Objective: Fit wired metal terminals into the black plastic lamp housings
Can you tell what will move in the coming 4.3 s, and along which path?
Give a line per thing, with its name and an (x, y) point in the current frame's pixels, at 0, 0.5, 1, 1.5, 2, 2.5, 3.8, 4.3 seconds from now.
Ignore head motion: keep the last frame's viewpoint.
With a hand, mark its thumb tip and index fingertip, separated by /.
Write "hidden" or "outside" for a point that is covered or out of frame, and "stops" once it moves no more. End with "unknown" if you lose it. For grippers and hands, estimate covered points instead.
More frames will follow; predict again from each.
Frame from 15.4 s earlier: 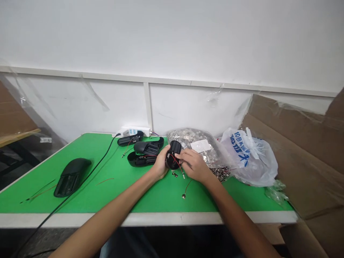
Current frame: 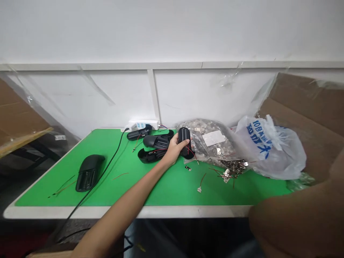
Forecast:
black plastic lamp housing with wires: (185, 143) (181, 141) (183, 140) (181, 138) (176, 144) (192, 153) (189, 157) (186, 157)
small metal terminal plate: (188, 168) (188, 168) (188, 168) (191, 144) (194, 119) (195, 131) (189, 138) (188, 138)
left hand: (192, 140)/(188, 135) (181, 134)/(187, 135) (188, 139)/(187, 133) (176, 128)/(183, 132) (180, 129)/(180, 128) (196, 143)/(193, 137) (192, 138)/(191, 139) (189, 138)/(189, 139)

